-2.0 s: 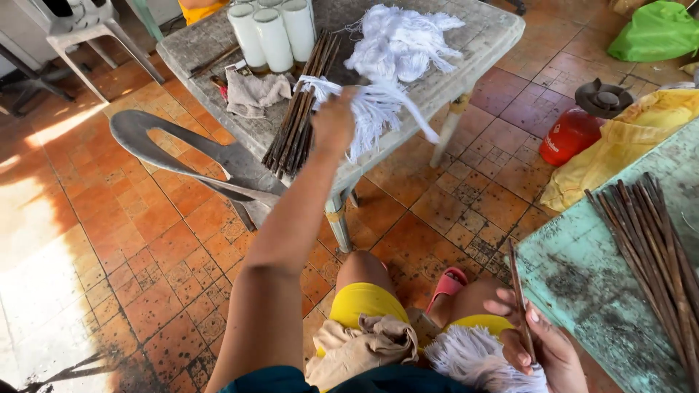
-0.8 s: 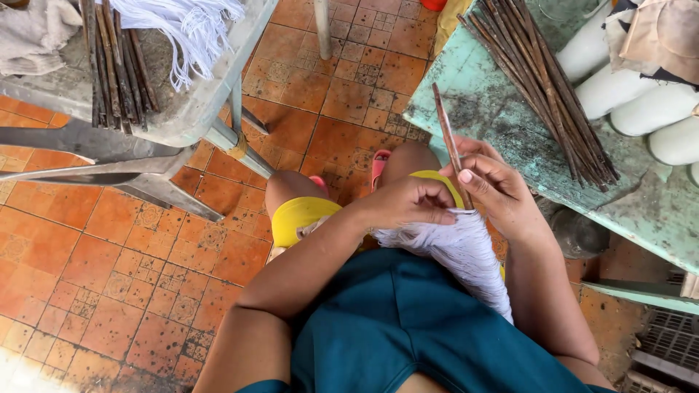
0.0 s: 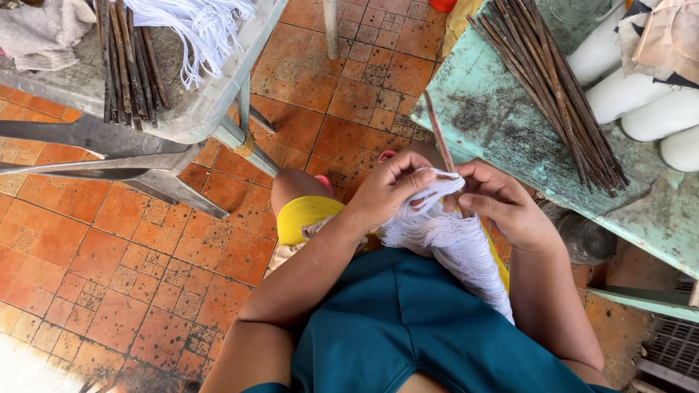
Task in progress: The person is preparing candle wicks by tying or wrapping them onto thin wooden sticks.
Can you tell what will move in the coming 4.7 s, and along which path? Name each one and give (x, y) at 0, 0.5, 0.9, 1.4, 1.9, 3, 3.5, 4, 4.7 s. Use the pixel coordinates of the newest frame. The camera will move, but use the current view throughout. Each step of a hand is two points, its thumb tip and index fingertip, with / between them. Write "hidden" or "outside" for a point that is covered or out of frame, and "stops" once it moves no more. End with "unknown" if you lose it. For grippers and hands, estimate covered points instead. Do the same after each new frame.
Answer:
thin wooden stick with wicks: (446, 156) (445, 159) (447, 157) (440, 163) (468, 152) (457, 154) stops
small bunch of white wicks: (437, 189) (441, 187) (443, 184) (430, 167) (432, 178) (443, 180) (439, 183) (443, 180) (446, 177)
beige rag: (300, 240) (300, 240) (300, 240) (300, 240) (321, 252) (303, 237) stops
left hand: (434, 177)/(435, 178) (436, 176)/(438, 177) (438, 187)/(437, 189) (425, 167)/(427, 179) (355, 218)/(343, 220) (430, 180)/(433, 186) (428, 175)/(430, 177) (436, 184)/(434, 184) (435, 180)/(432, 182)
right hand: (464, 205)/(449, 182) (449, 203)/(446, 183) (456, 195)/(447, 176) (454, 241)/(439, 210) (473, 176)/(457, 151) (447, 176)/(448, 182) (445, 181)/(448, 188) (447, 176)/(445, 184) (445, 182)/(444, 185)

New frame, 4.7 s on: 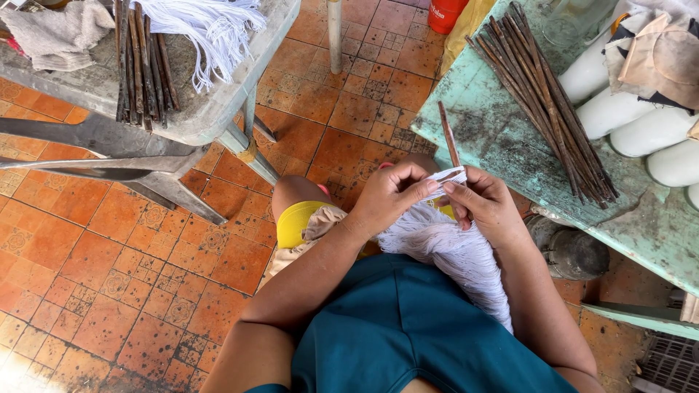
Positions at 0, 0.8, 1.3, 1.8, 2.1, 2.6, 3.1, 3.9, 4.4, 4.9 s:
thin wooden stick with wicks: (455, 162) (457, 161) (453, 160) (455, 160) (455, 161) (454, 162) (451, 161) (451, 161) (427, 171) (440, 177)
small bunch of white wicks: (444, 180) (444, 179) (440, 178) (440, 177) (442, 178) (441, 178) (439, 176) (439, 173) (424, 169) (426, 192)
left hand: (434, 182)/(431, 185) (433, 184)/(430, 189) (428, 170)/(427, 180) (431, 175)/(430, 186) (432, 181)/(429, 188) (436, 189)/(428, 192) (429, 174)/(427, 180) (433, 181)/(435, 182) (445, 173)/(433, 185) (441, 242)/(441, 225)
right hand: (444, 184)/(443, 187) (445, 185)/(444, 189) (441, 190)/(441, 191) (456, 175)/(447, 189) (443, 186)/(444, 191) (445, 184)/(447, 195) (442, 192)/(442, 192) (458, 190)/(454, 180) (439, 205)/(438, 209) (448, 235)/(454, 221)

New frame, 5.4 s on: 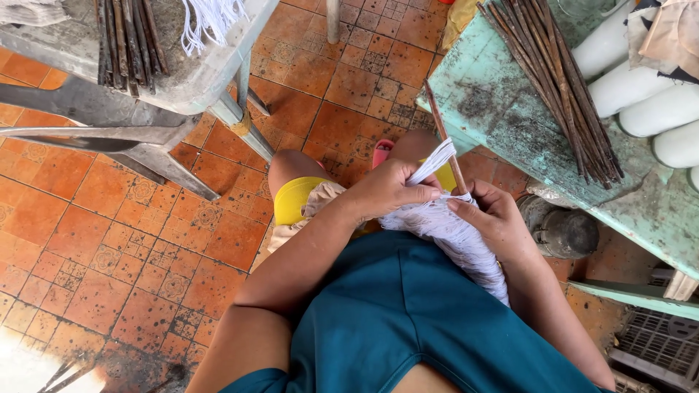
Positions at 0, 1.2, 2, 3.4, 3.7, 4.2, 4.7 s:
thin wooden stick with wicks: (450, 152) (445, 153) (452, 153) (451, 153) (450, 152) (447, 151) (476, 133)
large bundle of white wicks: (457, 237) (457, 239) (460, 242) (459, 241) (459, 240) (458, 234) (470, 226)
small bunch of white wicks: (433, 163) (440, 165) (440, 171) (443, 165) (445, 162) (441, 139) (459, 143)
left hand: (439, 194)/(439, 190) (446, 191)/(439, 187) (452, 212)/(449, 204) (447, 188)/(438, 193) (449, 176)/(441, 185) (454, 148)/(442, 159) (433, 171)/(419, 185)
right hand: (446, 204)/(448, 198) (443, 207)/(449, 202) (451, 203)/(455, 200) (446, 209)/(452, 204) (448, 209)/(452, 204) (464, 187)/(459, 213) (491, 158)/(483, 166)

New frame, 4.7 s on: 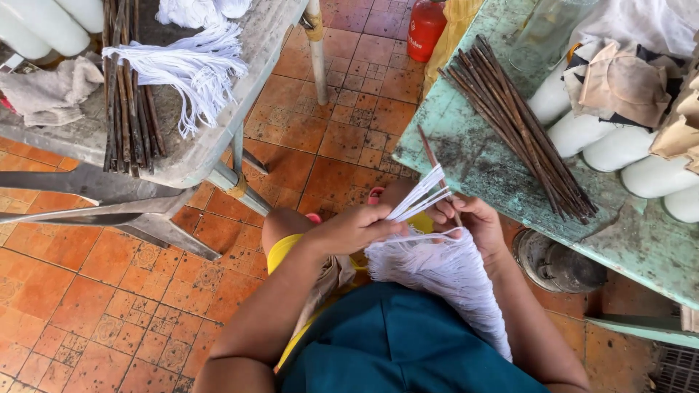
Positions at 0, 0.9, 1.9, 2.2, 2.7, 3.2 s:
thin wooden stick with wicks: (441, 182) (446, 177) (477, 174) (473, 164) (443, 179) (426, 181)
large bundle of white wicks: (448, 271) (464, 253) (472, 250) (468, 240) (444, 254) (432, 265)
small bunch of white wicks: (421, 195) (448, 180) (467, 181) (464, 174) (439, 184) (412, 188)
bare thin wooden stick: hidden hidden (507, 114) (451, 43) (355, 60) (290, 123)
left hand: (400, 222)/(390, 236) (409, 129)/(409, 129) (519, 131)/(515, 129) (454, 62)/(449, 61) (340, 108)/(338, 100) (239, 146)/(251, 134)
right hand: (458, 204)/(452, 212) (485, 180)/(443, 168) (476, 220)/(471, 185) (486, 192)/(478, 157) (459, 190)/(441, 156) (446, 202)/(407, 171)

